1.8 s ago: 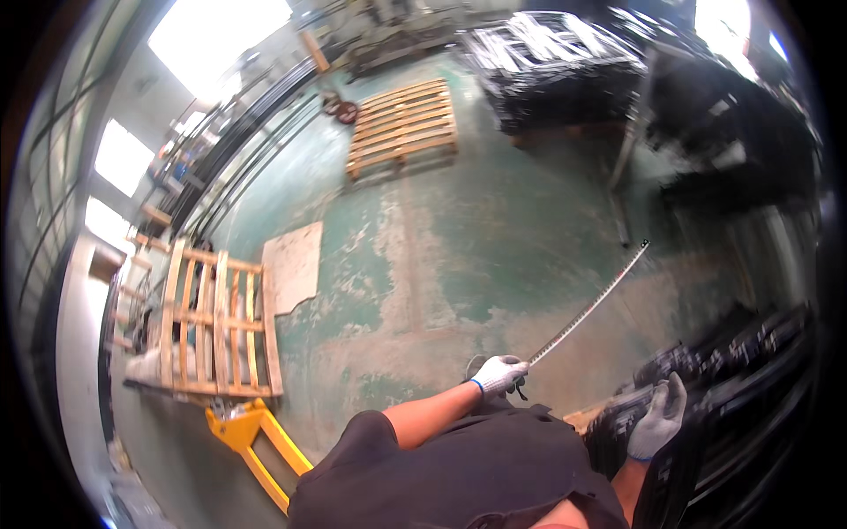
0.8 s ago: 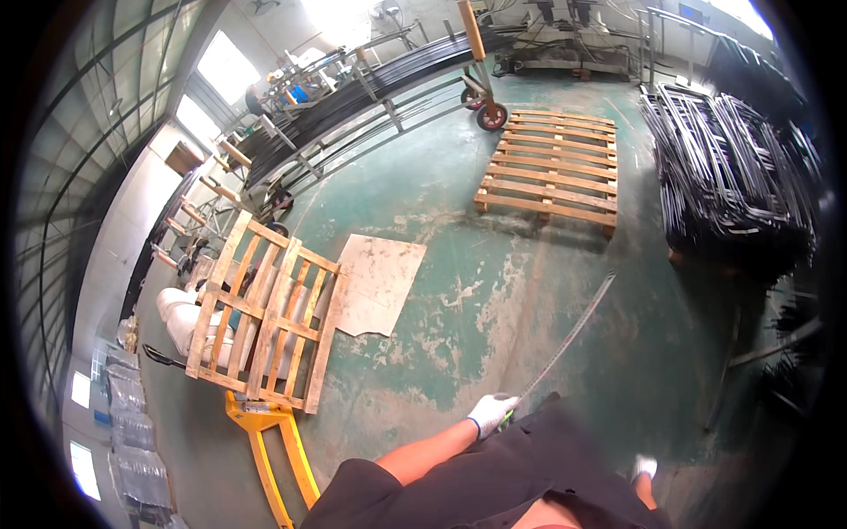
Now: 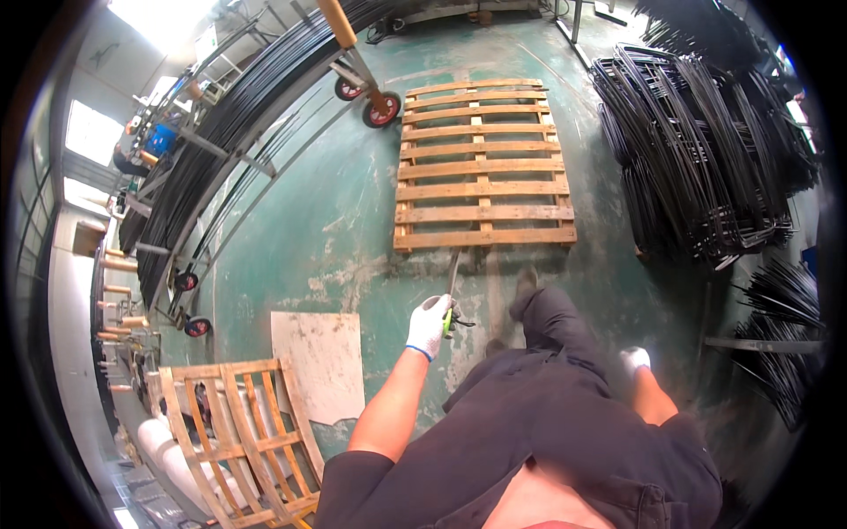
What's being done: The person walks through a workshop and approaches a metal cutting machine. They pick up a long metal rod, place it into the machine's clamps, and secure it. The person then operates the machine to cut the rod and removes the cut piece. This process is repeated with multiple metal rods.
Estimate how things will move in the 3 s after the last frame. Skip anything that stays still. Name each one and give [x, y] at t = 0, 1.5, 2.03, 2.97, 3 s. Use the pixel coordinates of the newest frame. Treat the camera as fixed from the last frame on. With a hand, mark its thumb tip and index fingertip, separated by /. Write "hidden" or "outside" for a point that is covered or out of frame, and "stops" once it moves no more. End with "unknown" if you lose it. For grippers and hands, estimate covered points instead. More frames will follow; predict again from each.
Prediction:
green tape measure: [447, 319] [457, 36] [455, 9] outside outside
left hand: [446, 296]/[452, 302] [458, 27]/[461, 33] [453, 4]/[457, 8] outside outside
right hand: [619, 355]/[621, 355] [601, 130]/[604, 134] [510, 0]/[510, 3] outside/[395, 1] outside

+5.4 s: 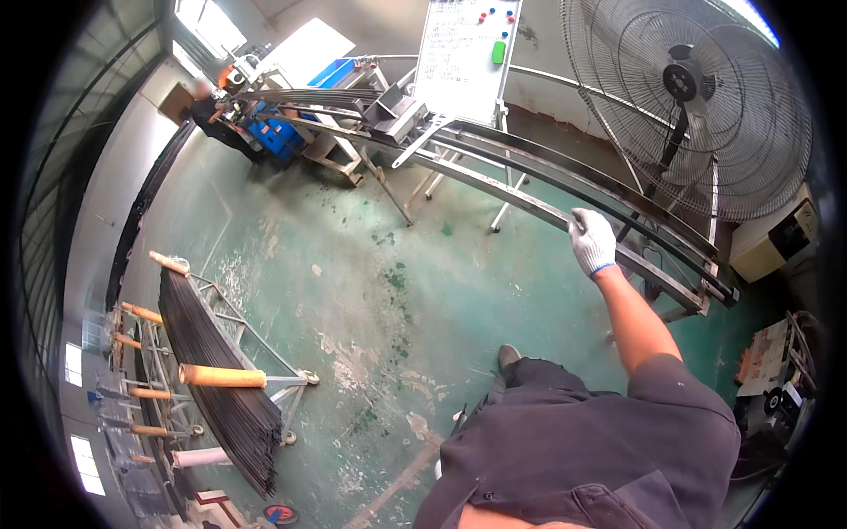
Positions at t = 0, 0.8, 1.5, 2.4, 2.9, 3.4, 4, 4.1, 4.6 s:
left hand: [458, 457]/[450, 458] [376, 329]/[374, 335] [402, 346]/[398, 350] [401, 337]/[398, 341] [371, 200]/[371, 204] [397, 105]/[395, 105] [405, 111]/[403, 109] [405, 112]/[403, 111] [427, 105]/[416, 106]
right hand: [572, 222]/[575, 211] [580, 209]/[592, 225] [584, 218]/[597, 232] [582, 217]/[593, 231] [588, 222]/[601, 236] [581, 228]/[587, 238] [518, 208]/[523, 216] [521, 208]/[526, 216] [495, 124]/[499, 116]

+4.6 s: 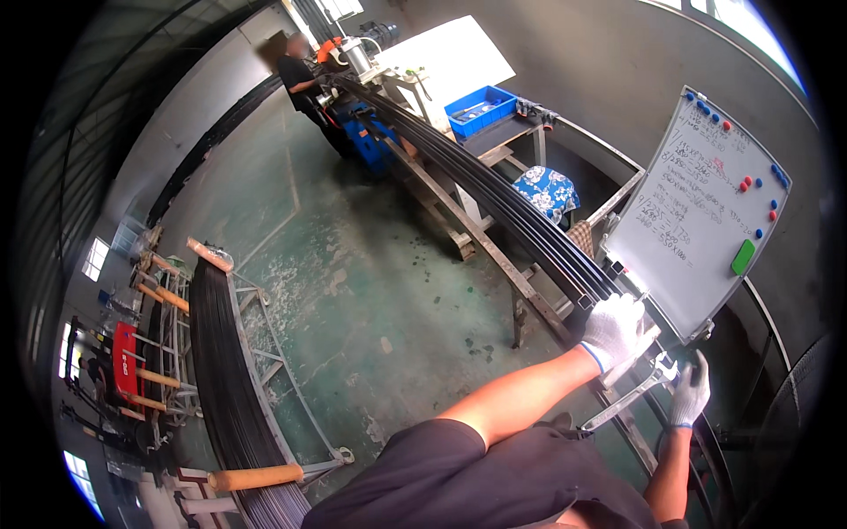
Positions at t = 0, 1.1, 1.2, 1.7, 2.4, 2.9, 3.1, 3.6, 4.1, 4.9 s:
left hand: [651, 328]/[635, 316] [636, 320]/[632, 317] [636, 318]/[632, 315] [653, 326]/[635, 311] [628, 320]/[625, 315] [631, 332]/[627, 326] [569, 334]/[567, 326] [394, 363]/[395, 364] [391, 340]/[391, 342] [383, 242]/[386, 247]
right hand: [689, 366]/[697, 352] [649, 275]/[649, 262] [653, 292]/[654, 277] [643, 390]/[656, 371] [683, 285]/[696, 261] [644, 248]/[644, 244] [637, 281]/[636, 279] [723, 245]/[732, 231] [484, 161]/[485, 145] [515, 241]/[522, 253]

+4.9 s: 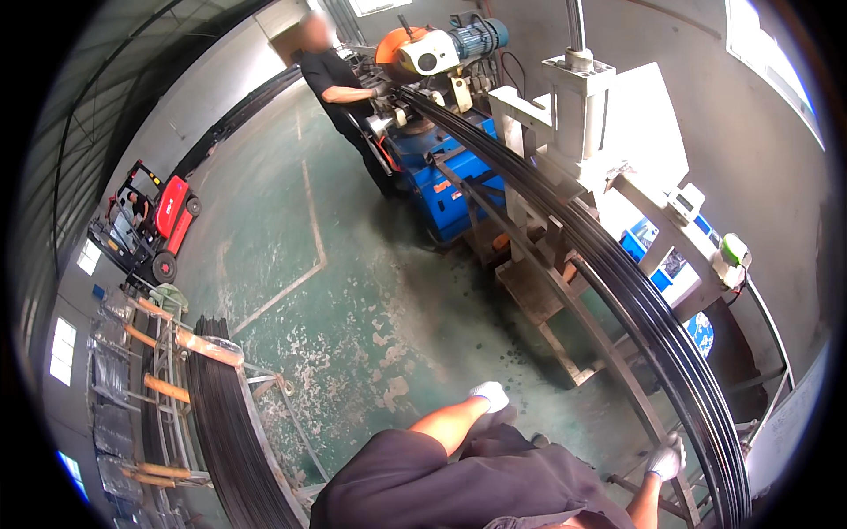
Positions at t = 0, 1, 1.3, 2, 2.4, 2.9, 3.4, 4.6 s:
left hand: [502, 398]/[498, 397] [493, 394]/[487, 388] [539, 472]/[536, 464] [614, 525]/[610, 517] outside outside outside outside
right hand: [673, 434]/[672, 441] [630, 452]/[649, 444] outside outside outside outside outside outside

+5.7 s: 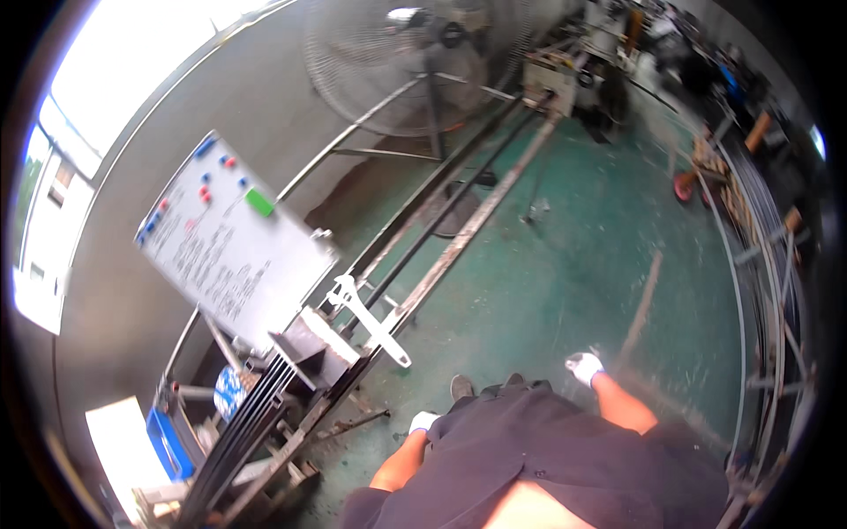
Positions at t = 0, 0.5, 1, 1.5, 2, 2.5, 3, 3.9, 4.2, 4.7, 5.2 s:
green tape measure: hidden hidden hidden [589, 245] [646, 196] [673, 152] [676, 126] hidden hidden hidden [685, 120]
left hand: [448, 417]/[439, 421] [443, 383]/[438, 382] [517, 325]/[513, 323] [595, 243]/[594, 246] [649, 197]/[650, 198] [678, 149]/[673, 154] [678, 124]/[675, 128] [686, 126]/[684, 130] [685, 125]/[682, 129] [685, 119]/[682, 124] [689, 117]/[686, 123]
right hand: [564, 363]/[568, 361] [574, 395]/[574, 395] [613, 332]/[610, 332] [664, 300]/[662, 304] [678, 198]/[674, 201] [679, 147]/[674, 155] [679, 121]/[676, 128] [749, 80]/[751, 75] [748, 79]/[749, 74] [744, 73]/[744, 69] [707, 100]/[707, 101]

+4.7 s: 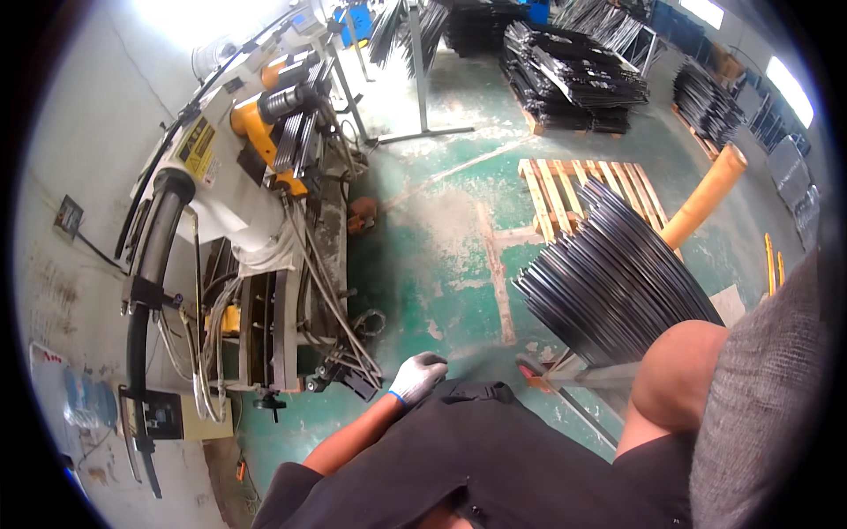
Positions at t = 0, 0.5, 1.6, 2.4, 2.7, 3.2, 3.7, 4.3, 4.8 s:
green tape measure: hidden [443, 371] [637, 320] hidden hidden hidden hidden hidden hidden
long steel wrench: hidden hidden hidden hidden hidden [176, 113] [156, 138] [125, 138] [160, 96]
left hand: [441, 369]/[443, 366] [449, 361]/[450, 359] [503, 324]/[507, 332] [369, 184]/[366, 182] [315, 154]/[310, 150] [183, 149]/[177, 143] [160, 165]/[155, 162] [161, 175]/[153, 161] [158, 180]/[150, 168]
right hand: [726, 457]/[750, 469] [475, 340]/[479, 319] [631, 331]/[640, 311] [605, 218]/[610, 209] [533, 154]/[535, 148] [341, 79]/[335, 73] [174, 114]/[164, 117] [139, 140]/[134, 146] [142, 74]/[140, 71]

